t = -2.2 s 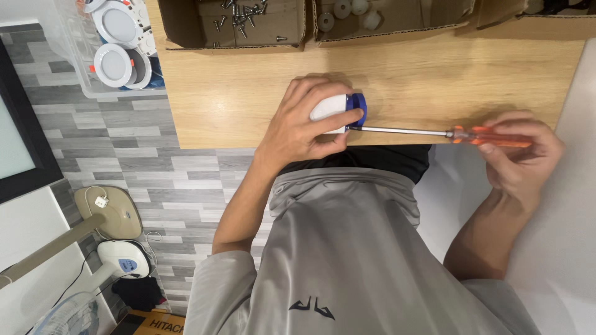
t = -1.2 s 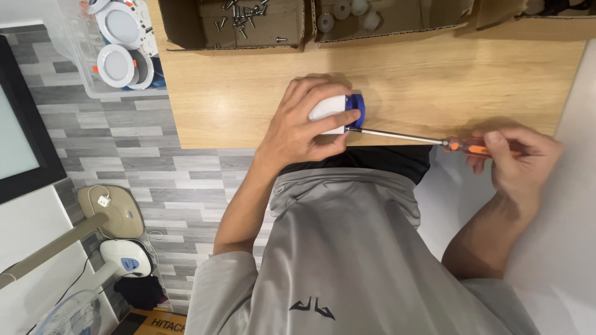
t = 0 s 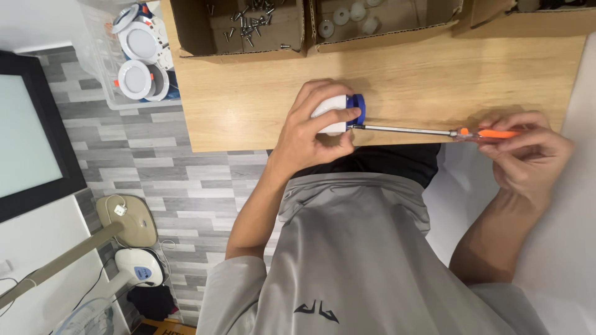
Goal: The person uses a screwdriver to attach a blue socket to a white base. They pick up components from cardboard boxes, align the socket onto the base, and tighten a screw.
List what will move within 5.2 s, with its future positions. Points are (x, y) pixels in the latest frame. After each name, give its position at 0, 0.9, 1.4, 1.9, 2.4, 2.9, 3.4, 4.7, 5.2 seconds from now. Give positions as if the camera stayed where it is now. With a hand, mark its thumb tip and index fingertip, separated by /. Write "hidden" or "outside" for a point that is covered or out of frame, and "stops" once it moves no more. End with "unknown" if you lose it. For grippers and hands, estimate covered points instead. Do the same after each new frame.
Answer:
orange-handled screwdriver: (451, 133) (454, 130) (467, 134) (467, 124) (465, 119) (467, 118) (485, 118) (454, 137) (446, 141)
left hand: (350, 125)/(358, 113) (355, 127)/(361, 118) (358, 122)/(352, 120) (192, 142)/(190, 143) (208, 227)/(202, 226) (276, 268)/(262, 271) (335, 125)/(319, 100) (357, 136)/(352, 126) (353, 134)/(358, 125)
right hand: (478, 147)/(501, 148) (495, 136)/(503, 131) (511, 147)/(522, 144) (515, 143)/(521, 140) (510, 137)/(519, 132) (514, 137)/(522, 133) (526, 142)/(543, 131) (508, 138)/(520, 133) (493, 134)/(497, 138)

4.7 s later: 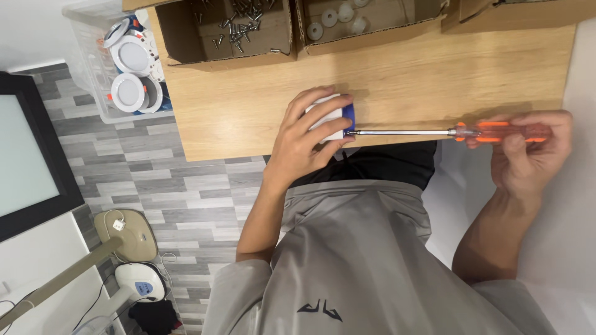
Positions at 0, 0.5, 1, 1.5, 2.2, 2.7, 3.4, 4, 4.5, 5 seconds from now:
right hand: (509, 129)/(520, 124) (492, 127)/(497, 130) (499, 141)/(492, 121) (485, 142)/(500, 129) (495, 131)/(487, 116) (486, 143)/(501, 124) (485, 151)/(494, 130) (483, 143)/(497, 126) (486, 144)/(499, 132) (495, 139)/(490, 129)

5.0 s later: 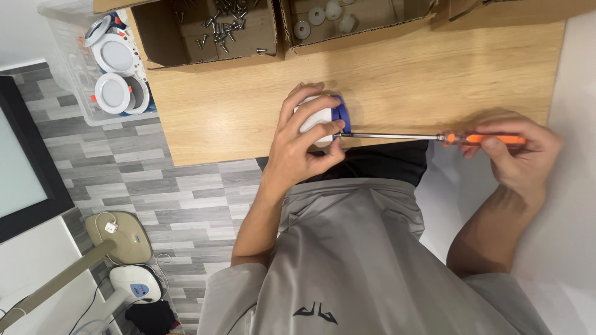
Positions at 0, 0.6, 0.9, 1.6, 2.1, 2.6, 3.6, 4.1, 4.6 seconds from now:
orange-handled screwdriver: (439, 138) (458, 138) (470, 113) (444, 107) (437, 99) (490, 119) (490, 119) (490, 119) (437, 92)
blue socket with flip lid: (341, 114) (341, 115) (344, 121) (341, 121) (350, 117) (347, 123) (311, 134) (257, 123) hidden
white socket base: (317, 121) (316, 116) (318, 123) (327, 129) (324, 118) (330, 118) (340, 116) stops
small metal screw: (338, 135) (346, 135) (252, 50) hidden hidden hidden hidden hidden hidden
black rubber gasket: hidden hidden hidden hidden hidden (369, 126) outside hidden hidden
left hand: (336, 132)/(341, 127) (343, 130)/(338, 134) (254, 57)/(244, 58) (348, 139)/(352, 92) (370, 144)/(366, 92) (366, 161)/(360, 110) (307, 116)/(309, 103) (239, 104)/(223, 52) unknown
right hand: (486, 137)/(481, 127) (512, 146)/(507, 127) (515, 122)/(514, 111) (457, 108)/(469, 101) (437, 98)/(457, 82) (382, 126)/(393, 105) outside (484, 66)/(485, 64) (393, 91)/(395, 84)

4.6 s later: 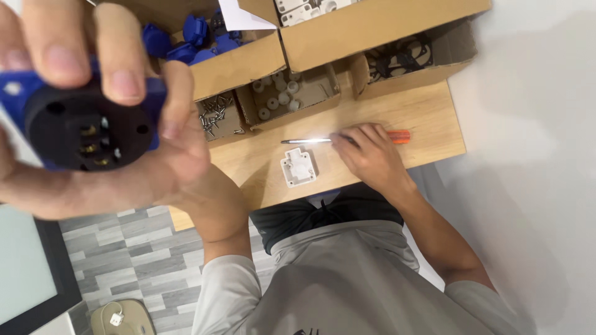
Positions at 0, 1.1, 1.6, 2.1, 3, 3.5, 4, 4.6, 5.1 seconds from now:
orange-handled screwdriver: (346, 139) (327, 136) (329, 127) (331, 127) (335, 150) (346, 192) (342, 280) outside (417, 251)
blue socket with flip lid: (82, 116) (271, 98) (278, 82) (255, 85) (291, 106) (282, 159) (296, 265) (295, 323) (109, 169)
left hand: outside/(32, 78) (244, 40)/(283, 63) (259, 31)/(300, 59) (216, 30)/(266, 52) (259, 57)/(306, 78) (245, 115)/(287, 126) (260, 240)/(300, 233) (256, 320)/(296, 283) (181, 190)/(23, 112)
right hand: (335, 143)/(334, 138) (362, 139)/(354, 120) (361, 138)/(353, 115) (363, 124)/(354, 116) (362, 151)/(354, 131) (366, 164)/(355, 156) (367, 207)/(347, 208) (355, 240)/(342, 227) (429, 102)/(429, 36)

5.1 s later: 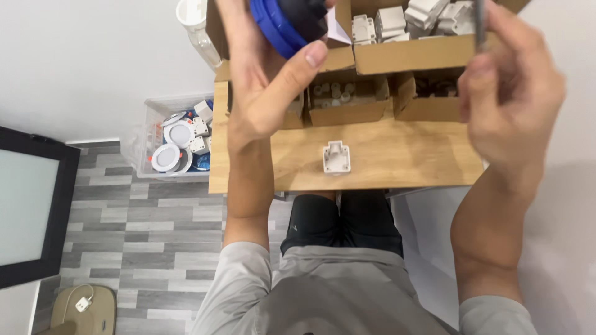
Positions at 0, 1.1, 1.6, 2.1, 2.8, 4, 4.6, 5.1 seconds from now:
orange-handled screwdriver: (481, 42) (395, 5) (367, 19) outside (397, 13) (401, 16) (381, 48) (420, 28)
blue socket with flip lid: (291, 19) outside outside (328, 10) (313, 13) (331, 25) (328, 8) outside
left hand: (318, 49)/outside (306, 6)/outside outside outside/(337, 32) outside/(329, 35) outside/(327, 2) outside (341, 20)/outside
right hand: (475, 57)/(481, 15) (338, 24)/outside (322, 17)/outside outside/(391, 30) (365, 4)/(390, 20) outside/(406, 13) (333, 37)/(343, 6) (364, 36)/outside

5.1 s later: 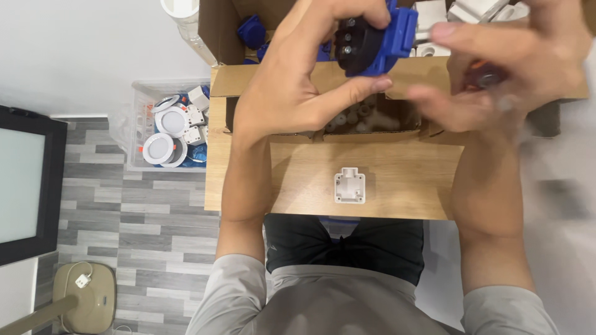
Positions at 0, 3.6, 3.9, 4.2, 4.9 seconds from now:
orange-handled screwdriver: (489, 82) (421, 109) (464, 112) (492, 108) (512, 101)
white socket base: (350, 186) (378, 89) (416, 58) (398, 32) (389, 56)
left hand: (388, 75)/(379, 19) (342, 14)/(323, 48) (401, 91)/outside (379, 87)/outside (386, 94)/(384, 11)
right hand: (408, 76)/(441, 26) (376, 129)/(388, 67) (397, 98)/(448, 38) (412, 108)/(472, 31) (433, 83)/(461, 33)

